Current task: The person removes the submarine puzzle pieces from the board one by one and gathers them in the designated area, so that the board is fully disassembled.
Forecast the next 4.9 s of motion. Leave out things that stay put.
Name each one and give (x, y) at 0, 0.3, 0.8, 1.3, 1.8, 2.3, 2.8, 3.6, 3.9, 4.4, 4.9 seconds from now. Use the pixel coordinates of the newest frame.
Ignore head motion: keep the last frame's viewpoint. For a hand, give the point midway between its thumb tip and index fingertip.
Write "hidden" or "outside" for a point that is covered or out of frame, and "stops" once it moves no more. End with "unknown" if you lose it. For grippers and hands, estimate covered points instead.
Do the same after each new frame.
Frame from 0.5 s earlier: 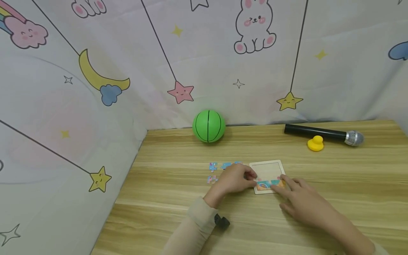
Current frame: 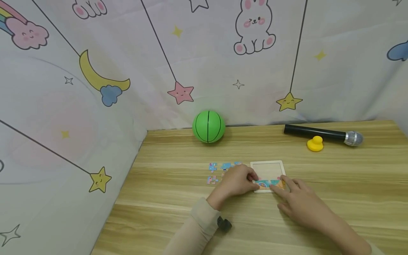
orange and blue corner puzzle piece: (262, 185) (262, 185) (262, 185) (249, 184) (223, 189) (213, 193) (211, 192) hidden hidden (210, 193) (210, 193)
left hand: (254, 183) (254, 184) (254, 182) (242, 180) (217, 184) (207, 188) (204, 187) (231, 180) (243, 180) (260, 183) (263, 185)

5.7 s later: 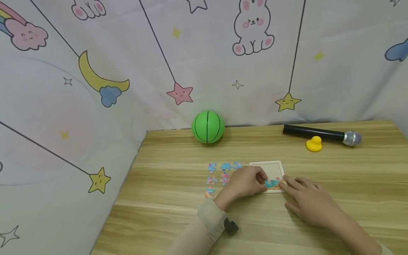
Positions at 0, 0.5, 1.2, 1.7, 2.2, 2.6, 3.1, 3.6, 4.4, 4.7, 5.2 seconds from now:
teal edge puzzle piece: (270, 184) (270, 185) (243, 186) (228, 192) (224, 192) stops
left hand: (261, 183) (259, 181) (234, 182) (219, 186) (215, 187) (219, 184) (243, 181) (259, 180) (269, 182) stops
right hand: (275, 192) (275, 193) (275, 192) (275, 192) (275, 192) (275, 192) (273, 195) (273, 200) stops

